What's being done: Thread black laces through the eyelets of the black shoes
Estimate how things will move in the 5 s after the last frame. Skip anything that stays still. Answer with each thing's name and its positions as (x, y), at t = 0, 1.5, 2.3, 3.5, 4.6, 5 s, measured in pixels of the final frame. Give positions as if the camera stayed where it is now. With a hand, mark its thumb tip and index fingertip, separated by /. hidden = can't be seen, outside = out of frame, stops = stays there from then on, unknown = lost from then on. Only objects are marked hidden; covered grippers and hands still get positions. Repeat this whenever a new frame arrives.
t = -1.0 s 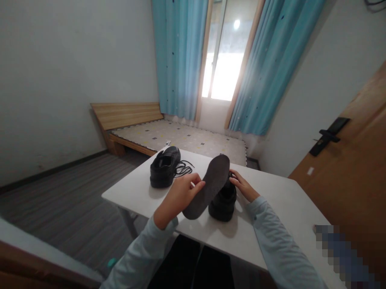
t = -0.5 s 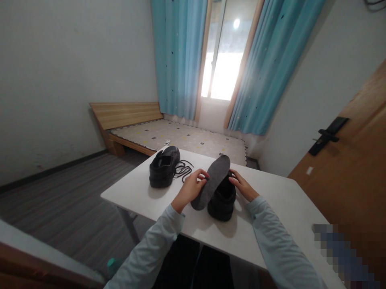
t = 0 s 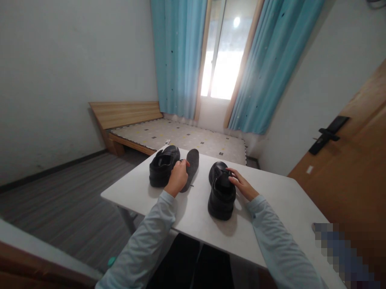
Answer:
black leather shoe: (221, 191) (221, 183) (220, 184) (194, 165) (190, 166) (187, 172)
left hand: (183, 170)/(189, 167) (231, 208)/(232, 194) (223, 205)/(229, 191) (192, 182)/(197, 173) (195, 181)/(193, 173) (222, 191)/(221, 182)
right hand: (229, 177)/(226, 170) (229, 177)/(225, 169) (236, 171)/(235, 170) (237, 173)/(234, 176) (234, 174)/(232, 178) (233, 177)/(232, 178)

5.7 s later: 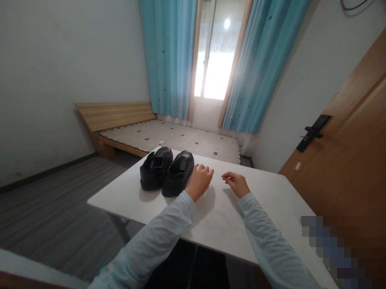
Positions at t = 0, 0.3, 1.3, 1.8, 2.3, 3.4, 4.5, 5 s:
black leather shoe: (178, 173) (177, 174) (182, 167) (200, 173) (218, 187) (220, 183) (224, 193) (223, 193)
gray felt insole: (186, 185) (186, 185) (186, 185) (186, 185) (186, 185) (186, 185) (195, 179) (193, 178)
left hand: (211, 177)/(211, 175) (200, 167)/(200, 165) (189, 164)/(190, 156) (206, 168)/(206, 159) (239, 190)/(239, 182) (242, 187)/(240, 177) (198, 167)/(205, 166) (197, 161)/(199, 163)
right hand: (225, 179)/(222, 178) (225, 178)/(222, 177) (226, 177)/(223, 176) (227, 174)/(225, 174) (232, 169)/(229, 173) (231, 170)/(227, 171) (228, 179)/(226, 177) (225, 189)/(222, 177)

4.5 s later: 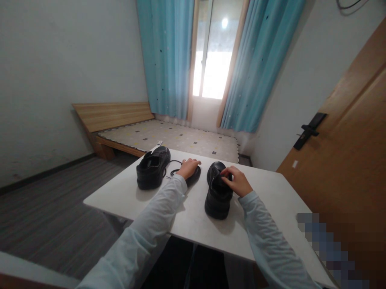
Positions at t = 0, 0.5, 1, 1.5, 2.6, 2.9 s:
gray felt insole: (191, 177) (188, 177) (186, 176) (208, 178) (224, 222) (235, 210)
left hand: (194, 166)/(201, 165) (193, 159)/(195, 161) (192, 145)/(197, 147) (208, 144)/(211, 145) (223, 179)/(226, 182) (222, 180)/(224, 185)
right hand: (223, 178)/(221, 175) (220, 187)/(218, 175) (223, 181)/(223, 178) (225, 178)/(223, 177) (225, 175)/(228, 176) (226, 174)/(229, 175)

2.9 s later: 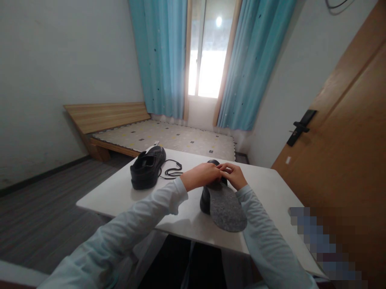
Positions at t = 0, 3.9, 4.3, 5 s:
black leather shoe: (208, 195) (210, 192) (212, 184) (212, 183)
left hand: (214, 178)/(216, 182) (223, 187)/(213, 187) (216, 209)/(210, 195) (217, 209)/(212, 192)

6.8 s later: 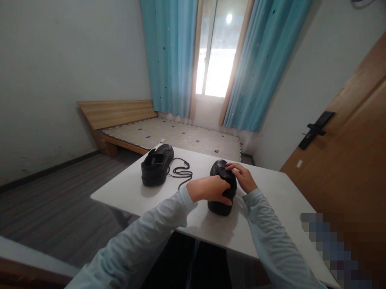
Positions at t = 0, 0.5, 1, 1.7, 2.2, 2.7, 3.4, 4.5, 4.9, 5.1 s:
left hand: (231, 202)/(225, 195) (186, 193)/(191, 192) (186, 188)/(187, 192) (212, 154)/(214, 152) (213, 161)/(215, 160) (209, 164)/(212, 164) (211, 165)/(213, 165) stops
right hand: (232, 170)/(227, 171) (233, 170)/(227, 171) (232, 171)/(225, 169) (228, 170)/(221, 167) (223, 172)/(217, 162) (221, 174)/(218, 167) (222, 172)/(220, 162) (224, 164)/(220, 162) (218, 165)/(217, 165) (219, 164)/(218, 166)

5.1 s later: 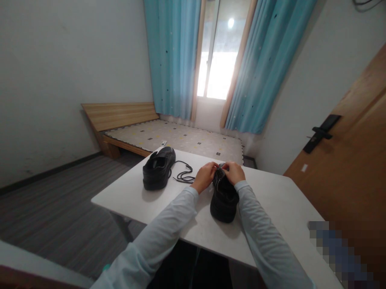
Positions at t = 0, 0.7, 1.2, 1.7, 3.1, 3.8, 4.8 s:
black shoelace: (185, 175) (186, 176) (188, 175) (190, 175) (201, 174) (201, 175) (204, 177)
left hand: (215, 168)/(219, 168) (221, 168)/(224, 168) (222, 167)/(223, 167) (222, 163)/(222, 163) (236, 173)/(238, 173) (235, 173)/(236, 172) (194, 188)/(194, 182)
right hand: (222, 169)/(222, 171) (226, 163)/(227, 165) (227, 166)/(231, 166) (236, 174)/(238, 170) (240, 174)/(241, 170) (238, 175)/(241, 179) (238, 173)/(241, 175)

